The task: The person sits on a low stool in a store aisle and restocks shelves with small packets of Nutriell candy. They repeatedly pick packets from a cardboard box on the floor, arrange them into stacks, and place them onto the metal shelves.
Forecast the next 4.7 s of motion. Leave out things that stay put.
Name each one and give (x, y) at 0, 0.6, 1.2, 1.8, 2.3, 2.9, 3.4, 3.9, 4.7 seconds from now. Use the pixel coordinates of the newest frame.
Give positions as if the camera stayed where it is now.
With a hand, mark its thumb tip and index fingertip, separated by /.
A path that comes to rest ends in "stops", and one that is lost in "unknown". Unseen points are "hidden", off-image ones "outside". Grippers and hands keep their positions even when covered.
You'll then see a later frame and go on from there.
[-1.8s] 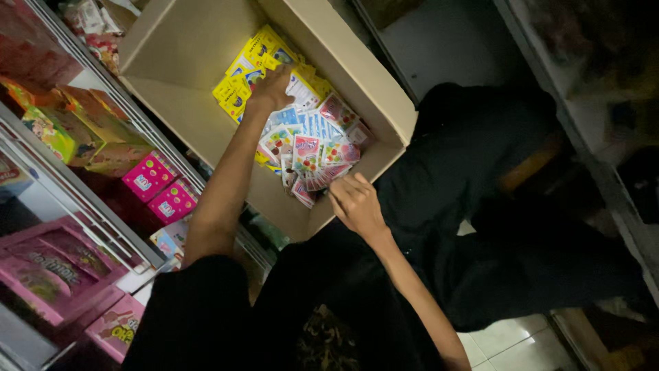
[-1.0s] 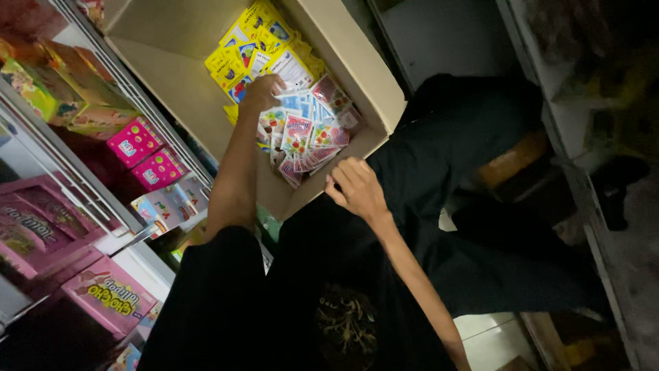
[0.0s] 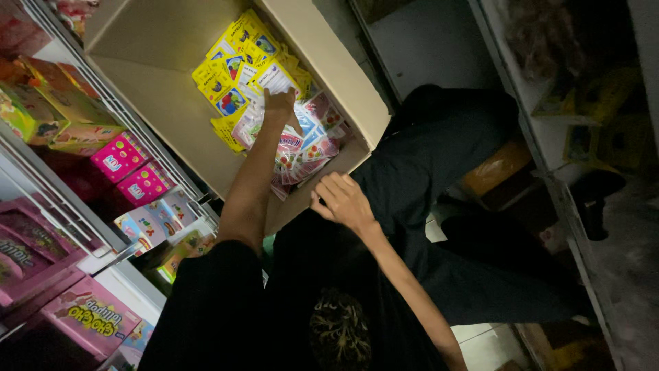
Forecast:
left hand: (299, 133)/(293, 95) (302, 142)/(303, 111) (272, 137)/(272, 93) (281, 128)/(271, 103) (276, 137)/(275, 120) (304, 171)/(301, 163) (408, 181)/(380, 187) (545, 356)/(525, 335) (636, 310)/(619, 336)
right hand: (315, 191)/(323, 193) (316, 189)/(322, 190) (316, 189)/(323, 189) (315, 191)/(321, 189) (315, 192)/(319, 188) (321, 193)/(326, 190) (422, 213)/(449, 192) (531, 363)/(549, 310) (535, 310)/(522, 294)

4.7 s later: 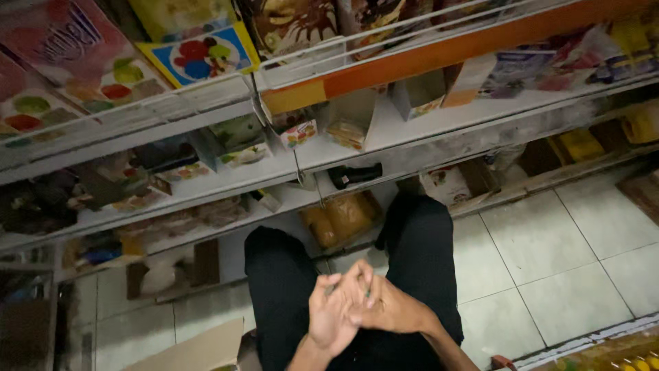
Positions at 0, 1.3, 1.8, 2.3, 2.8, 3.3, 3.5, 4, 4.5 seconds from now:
small Nutrijell display carton: (172, 160) (171, 200) (229, 326) (231, 350) (230, 362) (253, 364) (255, 364) (264, 331) (330, 237)
blue Nutrijell packet: hidden hidden hidden hidden (251, 357) (243, 354) outside (203, 360) (284, 243)
left hand: (336, 270)/(365, 279) (169, 284)/(149, 280) (232, 328)/(221, 306) (204, 368)/(186, 341) (248, 352)/(232, 345) (244, 370)/(236, 361) outside/(209, 370) outside/(203, 348) (275, 229)/(282, 222)
right hand: (353, 320)/(356, 307) (177, 224)/(189, 208) (245, 359)/(229, 318) (261, 368)/(231, 316) outside/(226, 329) outside/(255, 329) outside/(258, 329) (286, 355)/(273, 288) (339, 269)/(341, 206)

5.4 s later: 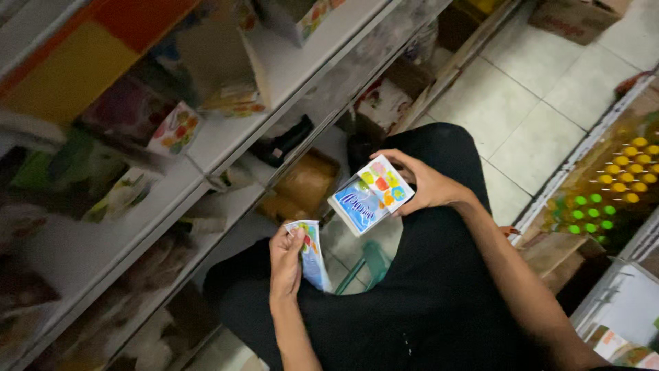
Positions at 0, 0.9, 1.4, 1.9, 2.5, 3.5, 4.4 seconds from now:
small Nutrijell display carton: (372, 194) (333, 224) (329, 209) (313, 201) (289, 285) (290, 338) (333, 198)
blue Nutrijell packet: (312, 255) (325, 243) (307, 216) (294, 206) (279, 297) (281, 348) (312, 198)
blue Nutrijell packet: hidden hidden hidden hidden hidden (303, 351) (218, 296)
left hand: (303, 227)/(307, 225) (316, 220)/(295, 218) (317, 207)/(279, 198) (313, 208)/(271, 192) (257, 360)/(237, 359) (306, 352)/(290, 342) (231, 291)/(236, 284)
right hand: (395, 218)/(372, 157) (357, 244)/(325, 189) (352, 233)/(329, 177) (332, 224)/(326, 166) (320, 308)/(287, 244) (320, 366)/(285, 301) (365, 240)/(346, 156)

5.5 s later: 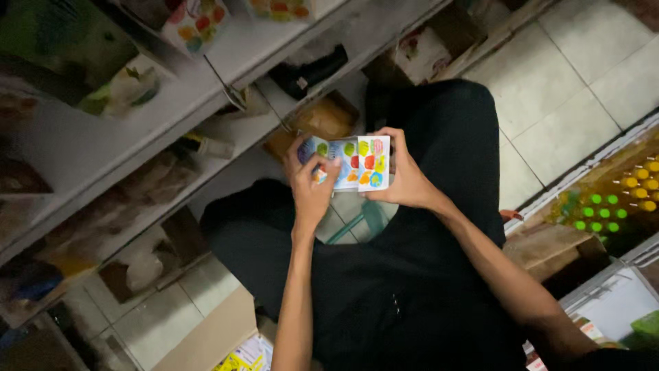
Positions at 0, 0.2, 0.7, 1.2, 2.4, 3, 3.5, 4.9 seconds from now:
small Nutrijell display carton: (361, 163) (360, 169) (344, 182) (340, 193) (290, 307) (303, 318) (338, 267) (377, 187)
blue Nutrijell packet: (316, 157) (329, 163) (325, 178) (318, 187) (282, 314) (292, 325) (323, 272) hidden
blue Nutrijell packet: hidden hidden hidden hidden (288, 318) (283, 335) (254, 343) (353, 185)
left hand: (338, 162)/(327, 166) (338, 174)/(342, 162) (341, 179)/(301, 135) (338, 190)/(303, 152) (279, 319)/(262, 317) (278, 332)/(264, 324) (226, 345)/(234, 315) (367, 195)/(355, 166)
right hand: (364, 195)/(377, 136) (363, 200)/(374, 141) (351, 208)/(359, 151) (353, 219)/(355, 162) (317, 334)/(292, 272) (330, 342)/(302, 282) (369, 305)/(360, 221) (390, 217)/(397, 159)

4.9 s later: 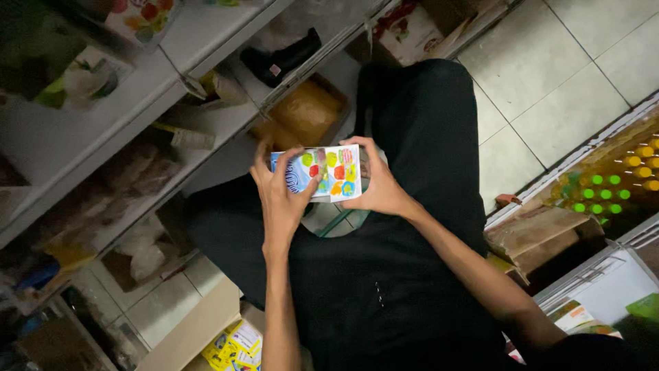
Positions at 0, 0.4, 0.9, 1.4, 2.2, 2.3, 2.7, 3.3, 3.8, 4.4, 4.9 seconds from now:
small Nutrijell display carton: (327, 173) (327, 192) (282, 256) (266, 337) (281, 341) (285, 337) (302, 306) (274, 257) (314, 187) (329, 185) (322, 186)
blue Nutrijell packet: (300, 172) (307, 192) (269, 259) (265, 341) (281, 340) (285, 335) (299, 306) (267, 255) (301, 187) hidden hidden
blue Nutrijell packet: hidden hidden hidden (244, 336) (280, 298) (279, 303) (269, 338) (188, 291) (239, 213) (285, 182) (297, 187)
left hand: (316, 181)/(300, 153) (327, 199)/(289, 144) (256, 275)/(186, 261) (220, 345)/(203, 342) (286, 314)/(260, 294) (286, 314)/(262, 295) (255, 336)/(242, 319) (189, 315)/(175, 287) (257, 239)/(222, 218) (309, 190)/(244, 165) (311, 191)/(265, 165)
right hand: (341, 203)/(347, 144) (341, 224)/(339, 160) (310, 281)/(292, 215) (297, 345)/(246, 306) (309, 357)/(266, 310) (313, 354)/(271, 305) (330, 324)/(291, 272) (297, 286)/(284, 223) (319, 222)/(330, 161) (334, 216)/(346, 153) (329, 219)/(341, 155)

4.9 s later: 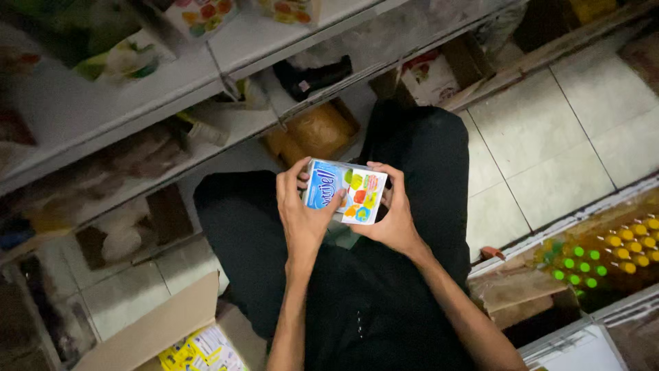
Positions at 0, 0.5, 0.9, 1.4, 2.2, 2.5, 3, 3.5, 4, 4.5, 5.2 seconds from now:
small Nutrijell display carton: (350, 193) (323, 275) (235, 276) (299, 278) (289, 262) (326, 206) (360, 161) (368, 168) (360, 179) (351, 182) (295, 239)
blue Nutrijell packet: (329, 188) (322, 271) (238, 265) (299, 267) (281, 260) (311, 208) (346, 161) (350, 167) hidden hidden hidden
blue Nutrijell packet: (234, 345) (234, 345) (234, 345) (263, 288) (224, 295) (263, 228) (293, 173) (309, 175) (335, 177) (331, 180) (303, 233)
left hand: (342, 194)/(308, 160) (159, 363)/(156, 367) (214, 325)/(209, 315) (267, 303)/(256, 287) (204, 310)/(206, 280) (246, 223)/(251, 199) (290, 189)/(275, 153) (326, 181)/(287, 153) (348, 180)/(310, 141) (346, 186)/(311, 142) (157, 349)/(130, 342)
right hand: (349, 225)/(374, 168) (343, 313)/(341, 221) (269, 326)/(260, 245) (318, 311)/(312, 249) (316, 291)/(298, 219) (346, 239)/(345, 167) (367, 198)/(385, 139) (370, 203)/(388, 142) (369, 210)/(374, 150) (365, 212)/(369, 151) (319, 274)/(306, 198)

